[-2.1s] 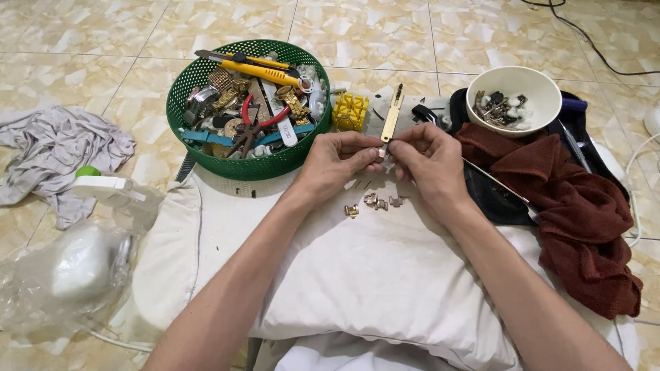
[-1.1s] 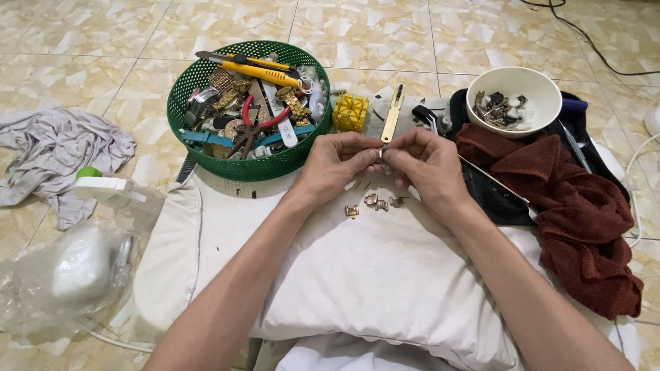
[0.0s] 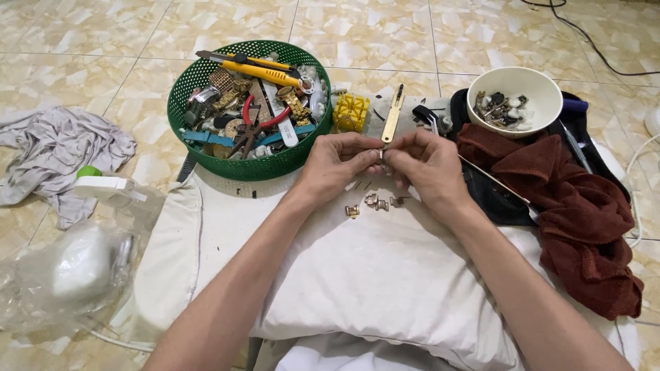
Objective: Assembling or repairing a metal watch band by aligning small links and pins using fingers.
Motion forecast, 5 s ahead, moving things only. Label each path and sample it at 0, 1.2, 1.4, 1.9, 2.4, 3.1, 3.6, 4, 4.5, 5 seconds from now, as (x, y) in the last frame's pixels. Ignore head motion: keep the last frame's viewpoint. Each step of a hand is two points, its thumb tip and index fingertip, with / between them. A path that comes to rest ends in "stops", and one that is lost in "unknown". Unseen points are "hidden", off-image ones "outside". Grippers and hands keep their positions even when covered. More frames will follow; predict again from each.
right hand: (389, 154)/(388, 151) (388, 156)/(388, 152) (388, 156)/(389, 153) (392, 150)/(393, 148) (395, 148)/(395, 144) (396, 144)/(397, 141) (387, 154)/(389, 152) (391, 148)/(391, 146) stops

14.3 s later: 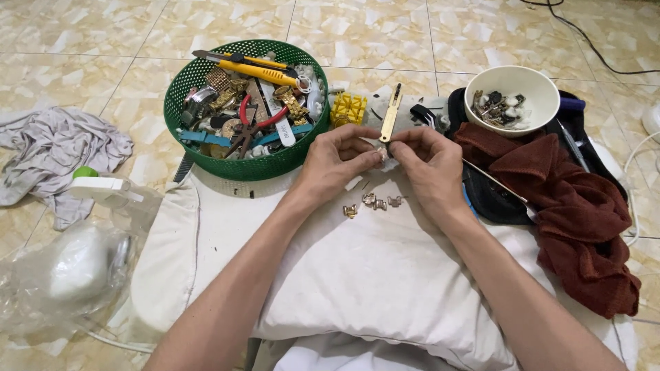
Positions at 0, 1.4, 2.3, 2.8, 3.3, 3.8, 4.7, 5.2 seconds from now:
left hand: (378, 157)/(380, 134) (373, 154)/(379, 142) (374, 152)/(378, 142) (377, 159)/(380, 144) (376, 159)/(381, 141) (376, 161)/(382, 147) stops

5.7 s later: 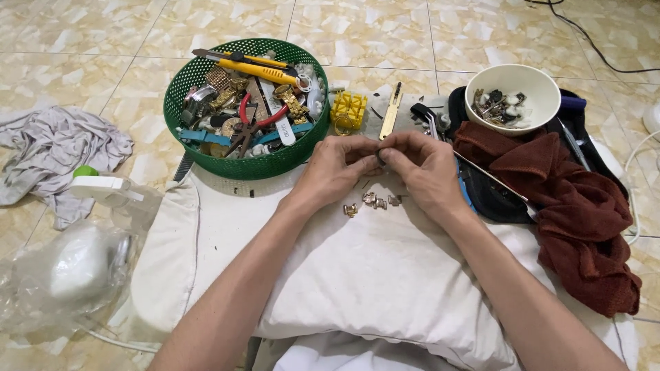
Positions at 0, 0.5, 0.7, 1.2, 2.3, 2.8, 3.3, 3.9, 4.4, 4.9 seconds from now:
small dark polishing wad: (379, 156) (379, 155) (381, 154) (384, 151) (386, 149) (384, 151) (391, 148) (386, 148) (391, 146) (384, 151)

